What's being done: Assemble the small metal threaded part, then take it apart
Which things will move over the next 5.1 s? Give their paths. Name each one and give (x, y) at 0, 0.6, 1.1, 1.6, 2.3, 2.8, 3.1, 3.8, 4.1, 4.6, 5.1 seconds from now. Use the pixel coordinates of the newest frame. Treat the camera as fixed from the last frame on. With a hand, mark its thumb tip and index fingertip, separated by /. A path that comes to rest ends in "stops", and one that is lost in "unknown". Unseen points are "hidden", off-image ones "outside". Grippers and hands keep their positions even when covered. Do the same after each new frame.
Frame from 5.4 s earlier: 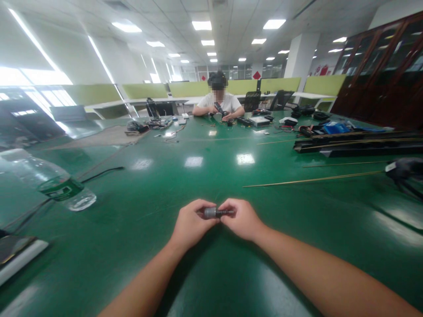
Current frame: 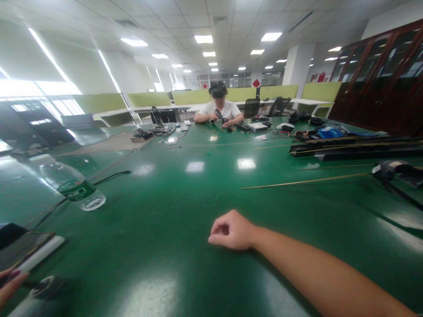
small metal threaded shaft with grey cylindrical body: (45, 286) (130, 242) (167, 223) (213, 212) (213, 211) (212, 200) (211, 201) (212, 207) stops
right hand: (208, 244)/(212, 241) (208, 245)/(212, 242) (207, 241)/(222, 238) (216, 211)/(215, 212) (218, 203)/(217, 213) (218, 202)/(217, 213) (221, 206)/(222, 202) (222, 211)/(220, 205) stops

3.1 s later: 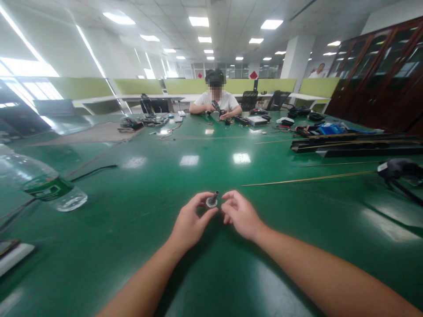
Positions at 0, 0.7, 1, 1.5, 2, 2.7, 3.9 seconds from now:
small metal threaded shaft with grey cylindrical body: (212, 201) (213, 207) (215, 209) (214, 209) (213, 209) (212, 208) (207, 204)
left hand: (215, 208)/(214, 197) (215, 212)/(216, 203) (217, 214)/(218, 205) (216, 214)/(217, 205) (216, 213)/(217, 205) (215, 213)/(216, 202) (211, 209)/(210, 199)
right hand: (222, 206)/(222, 201) (223, 212)/(221, 205) (222, 214)/(221, 209) (221, 215)/(221, 209) (221, 213)/(222, 208) (221, 208)/(222, 207) (225, 198)/(226, 203)

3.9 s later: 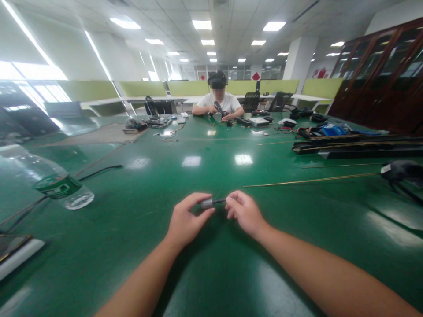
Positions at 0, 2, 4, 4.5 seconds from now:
small metal threaded shaft with grey cylindrical body: (209, 203) (8, 304) hidden hidden
right hand: (226, 199)/(227, 203) (225, 196)/(231, 214) (211, 233)/(225, 234) (211, 232)/(226, 233)

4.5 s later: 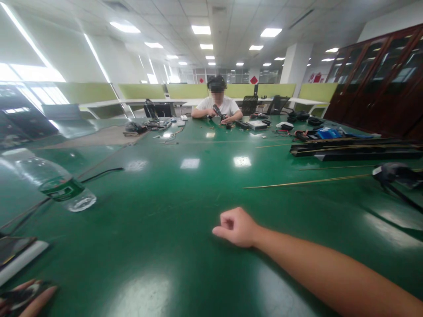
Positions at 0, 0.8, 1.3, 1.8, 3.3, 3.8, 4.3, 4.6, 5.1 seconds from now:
right hand: (214, 232)/(228, 233) (231, 209)/(239, 218) (230, 208)/(235, 220) (229, 206)/(236, 220) (234, 206)/(232, 209) (232, 211)/(228, 200) (230, 212)/(227, 208) stops

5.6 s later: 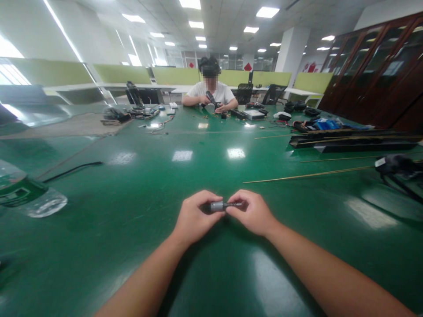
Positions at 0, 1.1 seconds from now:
left hand: (224, 211)/(222, 202) (219, 206)/(217, 195)

